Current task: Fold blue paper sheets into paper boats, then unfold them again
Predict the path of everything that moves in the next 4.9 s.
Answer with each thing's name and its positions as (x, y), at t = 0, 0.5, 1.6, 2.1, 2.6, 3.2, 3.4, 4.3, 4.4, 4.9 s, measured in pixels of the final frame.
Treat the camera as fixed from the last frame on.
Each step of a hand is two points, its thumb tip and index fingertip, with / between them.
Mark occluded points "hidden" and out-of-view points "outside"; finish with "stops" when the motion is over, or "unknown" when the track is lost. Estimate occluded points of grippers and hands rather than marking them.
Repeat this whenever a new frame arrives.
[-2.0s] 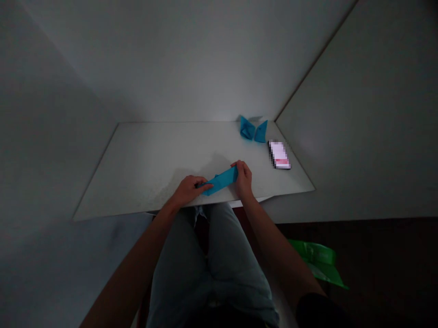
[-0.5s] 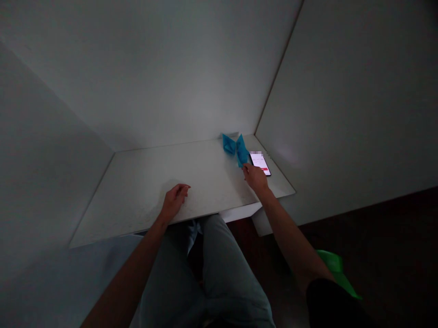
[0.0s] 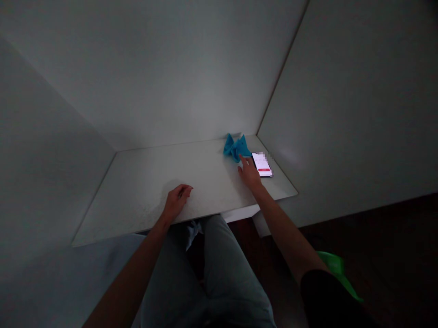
blue paper sheet (folded boat): (237, 152) (237, 152) (178, 150) (181, 169) (193, 166) (193, 158) (193, 157) (189, 158) stops
left hand: (191, 187)/(192, 190) (191, 189)/(192, 190) (173, 166)/(167, 158) (176, 154)/(184, 154) (193, 162)/(192, 153) (194, 163)/(189, 150) (193, 160)/(188, 149) (186, 156)/(189, 151) (183, 154)/(189, 154) (176, 151)/(181, 160)
right hand: (240, 167)/(240, 156) (251, 171)/(253, 163) (189, 165)/(187, 166) (185, 166)/(186, 166) (190, 158)/(194, 161) (199, 150)/(204, 155) (200, 147)/(205, 153) (189, 159)/(188, 156) (190, 161)/(188, 156) (195, 158)/(191, 153)

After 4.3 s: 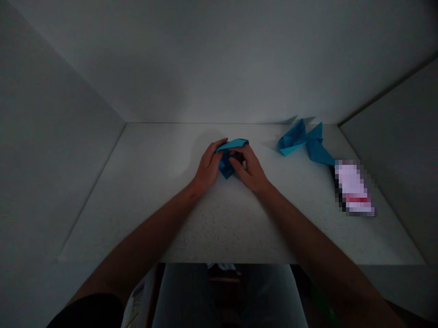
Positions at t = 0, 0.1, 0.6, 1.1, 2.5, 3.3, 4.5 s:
blue paper sheet (folded boat): (230, 158) (230, 155) (226, 154) (232, 159) (239, 149) (241, 128) (134, 193)
left hand: (223, 150)/(228, 141) (220, 146)/(227, 146) (208, 140)/(212, 153) (224, 151)/(219, 154) (215, 140)/(212, 142) (198, 133)/(195, 135) (155, 186)/(131, 179)
right hand: (230, 160)/(226, 152) (229, 161)/(227, 152) (238, 156)/(232, 147) (235, 151)/(242, 146) (277, 133)/(271, 143) (281, 132)/(277, 133) (243, 145)/(243, 146)

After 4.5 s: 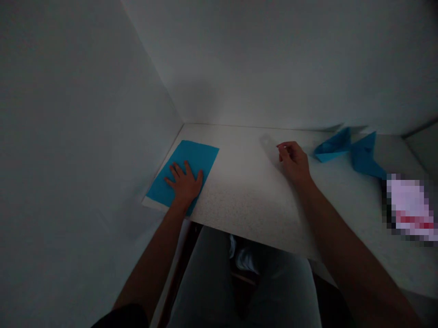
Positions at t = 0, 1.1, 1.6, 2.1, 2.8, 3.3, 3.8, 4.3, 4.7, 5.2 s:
blue paper sheet (folded boat): (333, 147) (333, 147) (308, 147) (285, 148) (270, 164) (271, 160) (257, 155) (258, 155) (268, 150) (267, 152)
left hand: (199, 172)/(183, 163) (235, 141)/(228, 129) unknown

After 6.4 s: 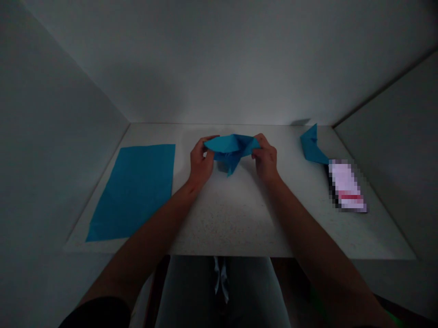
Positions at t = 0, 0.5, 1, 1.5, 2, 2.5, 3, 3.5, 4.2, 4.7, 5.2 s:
blue paper sheet (folded boat): (232, 149) (238, 157) (230, 153) (229, 150) (231, 141) (249, 156) (240, 176) (234, 155) (245, 145) (248, 142) (248, 142)
left hand: (216, 141)/(215, 147) (212, 137)/(208, 146) (208, 136)/(205, 142) (197, 131)/(196, 140) (185, 130)/(186, 138) (178, 127)/(190, 134) (228, 150)/(226, 151) (214, 139)/(210, 137) (229, 152)/(223, 147) (228, 150)/(225, 147) (230, 161)/(227, 148)
right hand: (252, 145)/(255, 156) (282, 126)/(279, 143) (257, 134)/(254, 141) (257, 134)/(256, 140) (269, 130)/(267, 134) (280, 133)/(277, 135) (290, 126)/(270, 130) (257, 142)/(255, 136) (267, 135)/(266, 128) (268, 134)/(268, 128) (269, 134)/(270, 127)

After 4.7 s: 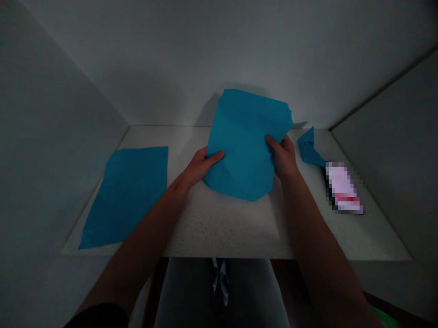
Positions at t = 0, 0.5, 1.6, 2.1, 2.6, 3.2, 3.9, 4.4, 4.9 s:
blue paper sheet (folded boat): (246, 145) (246, 145) (132, 195) stops
blue paper sheet (folded boat): (309, 149) (309, 149) (309, 149) (310, 149) (252, 143) (237, 167) (234, 174) (234, 164) (231, 156)
left hand: (226, 152)/(224, 149) (229, 163)/(226, 151) unknown
right hand: (265, 137)/(266, 131) (267, 137)/(268, 129) (264, 134)/(259, 142) (248, 141)/(253, 145) (261, 138)/(253, 144) (245, 157)/(247, 155) (242, 164)/(243, 165) (243, 159)/(246, 157) (237, 161)/(244, 146)

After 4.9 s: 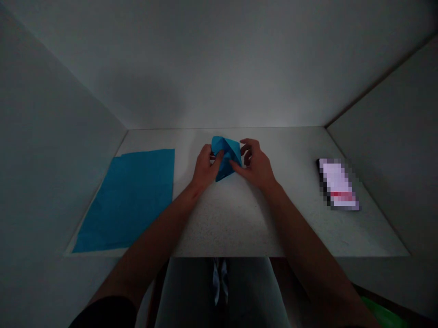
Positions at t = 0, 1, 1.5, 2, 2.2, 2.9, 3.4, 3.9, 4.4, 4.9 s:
blue paper sheet (folded boat): (226, 157) (240, 163) (238, 158) (240, 163) (240, 166) (241, 155) (223, 182) (231, 213) (232, 200) (230, 197)
left hand: (223, 150)/(219, 153) (234, 166)/(229, 169) (222, 149)/(216, 150) (226, 152)/(224, 150) (233, 158)/(232, 159) (216, 145)/(216, 148) (203, 169)/(206, 170) (175, 208)/(180, 207) (218, 220)/(217, 197) (233, 233)/(225, 206)
right hand: (233, 162)/(239, 146) (238, 156)/(241, 155) (267, 141)/(264, 152) (261, 139)/(264, 143) (248, 144)/(250, 144) (275, 132)/(269, 133) (254, 187)/(241, 180) (298, 201)/(284, 192) (244, 180)/(239, 166) (224, 176)/(223, 161)

